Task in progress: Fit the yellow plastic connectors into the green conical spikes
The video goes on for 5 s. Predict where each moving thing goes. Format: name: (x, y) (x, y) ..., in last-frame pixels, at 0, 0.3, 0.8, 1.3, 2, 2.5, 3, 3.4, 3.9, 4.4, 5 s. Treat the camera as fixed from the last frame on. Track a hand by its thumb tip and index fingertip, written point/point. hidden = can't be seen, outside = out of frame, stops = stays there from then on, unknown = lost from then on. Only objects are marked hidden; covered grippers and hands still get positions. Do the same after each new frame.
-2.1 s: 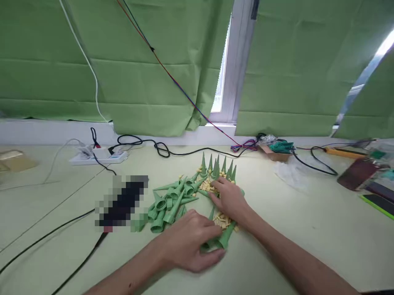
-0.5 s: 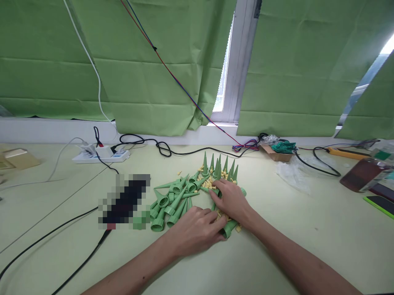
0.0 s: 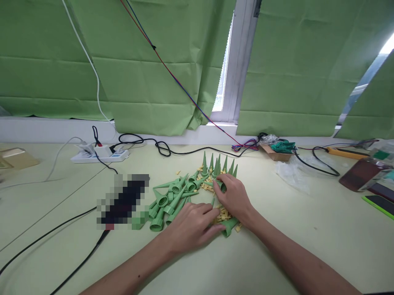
green conical spike: (218, 184) (216, 180) (211, 180) (205, 186) (197, 187) (197, 190) (197, 190) (198, 190) stops
green conical spike: (212, 212) (210, 219) (214, 223) (205, 221) stops
yellow plastic connector: hidden hidden hidden (258, 266) (258, 266) (258, 266) (259, 278) hidden hidden hidden hidden
left hand: (223, 226)/(214, 222) (212, 211)/(206, 215) (218, 220)/(213, 218) (203, 183)/(201, 194) (200, 188)/(200, 187) (201, 195)/(200, 199) (202, 195)/(200, 198) (202, 195)/(200, 199) (200, 194)/(198, 199) stops
right hand: (216, 181)/(215, 182) (216, 179)/(215, 178) (211, 183)/(217, 180) (204, 193)/(211, 187) (203, 195)/(204, 189) (210, 190)/(216, 193) (262, 263)/(259, 270) (259, 237)/(257, 247) (232, 197)/(223, 198) (213, 193)/(215, 195) (211, 183)/(211, 185)

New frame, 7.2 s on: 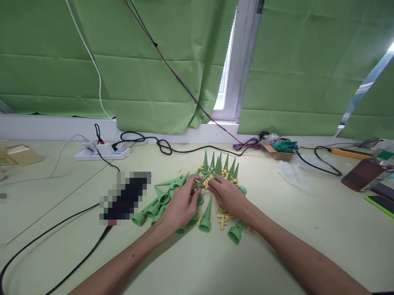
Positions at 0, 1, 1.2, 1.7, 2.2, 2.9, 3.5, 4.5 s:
left hand: (200, 190)/(203, 182) (204, 190)/(206, 194) (203, 190)/(206, 196) (198, 185)/(200, 188) (200, 186)/(201, 191) (198, 182)/(192, 175) (201, 191)/(196, 198) (201, 184)/(194, 194)
right hand: (210, 187)/(211, 191) (215, 187)/(207, 185) (214, 188)/(206, 187) (208, 196)/(201, 187) (209, 192)/(203, 190) (213, 185)/(210, 187) (211, 187)/(207, 189) (208, 190)/(207, 195)

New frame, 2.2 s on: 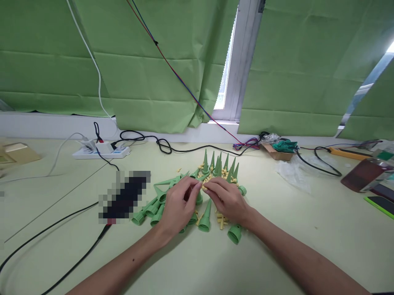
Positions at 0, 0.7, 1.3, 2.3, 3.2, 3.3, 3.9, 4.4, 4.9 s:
green conical spike: (199, 181) (198, 182) (199, 185) (197, 185) (199, 187) (199, 186) (201, 183) (204, 190) (203, 192)
left hand: (200, 186)/(201, 191) (198, 181)/(192, 174) (201, 190)/(196, 198) (201, 183)/(194, 193) (204, 189)/(197, 198) (204, 189)/(197, 199) (206, 183)/(199, 192) (205, 179)/(201, 192) (202, 197)/(212, 193)
right hand: (209, 191)/(203, 189) (213, 185)/(209, 186) (211, 186)/(207, 188) (208, 190)/(206, 194) (209, 191)/(210, 197) (209, 191)/(209, 198) (212, 187)/(211, 194) stops

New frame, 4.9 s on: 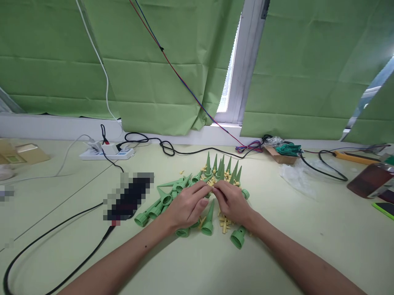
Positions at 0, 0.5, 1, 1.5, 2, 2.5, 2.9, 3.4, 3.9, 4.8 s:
green conical spike: (207, 194) (205, 188) (206, 187) (209, 191) (209, 190) (210, 189) (211, 184) (211, 185) (210, 188) (210, 184)
yellow plastic connector: (212, 188) (211, 188) (212, 185) (215, 184) stops
left hand: (206, 200)/(216, 195) (202, 178)/(205, 184) (209, 181)/(209, 188) (211, 186)/(210, 182) (209, 187)/(207, 183) (209, 189)/(210, 185) (209, 192)/(213, 191) (208, 189)/(207, 179) (209, 180)/(207, 201) (214, 189)/(211, 186)
right hand: (215, 190)/(215, 196) (215, 189)/(214, 194) (218, 188)/(215, 192) (218, 187)/(216, 192) (217, 187)/(215, 191) (218, 186)/(217, 192) stops

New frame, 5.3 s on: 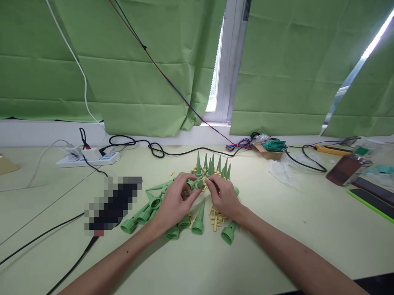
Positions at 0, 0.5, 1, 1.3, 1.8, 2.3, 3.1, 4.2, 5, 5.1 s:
green conical spike: (197, 184) (199, 187) (202, 191) (201, 188) (198, 185) (197, 188) (200, 184) stops
left hand: (201, 189)/(198, 182) (199, 184)/(196, 200) (203, 190)/(194, 196) (204, 192)/(200, 188) (201, 188)/(196, 193) (196, 181)/(195, 198) (201, 189)/(199, 188) (197, 189)/(199, 185) (197, 191)/(203, 186) (198, 189)/(199, 185)

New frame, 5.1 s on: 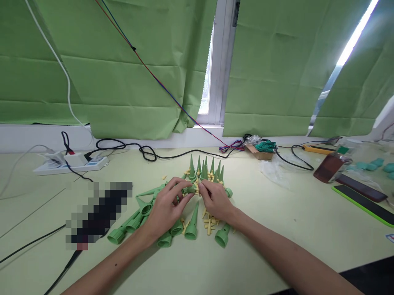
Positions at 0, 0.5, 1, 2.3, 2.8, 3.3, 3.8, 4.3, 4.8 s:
green conical spike: (190, 188) (191, 194) (193, 192) (190, 193) (192, 191) (192, 190) (193, 193) (196, 194) (197, 198)
left hand: (191, 193)/(192, 189) (190, 187)/(180, 203) (193, 192)/(186, 197) (187, 185)/(178, 204) (191, 191)/(186, 200) (193, 196)/(190, 195) (190, 198)/(198, 191) (191, 200)/(196, 191) (188, 191)/(184, 208)

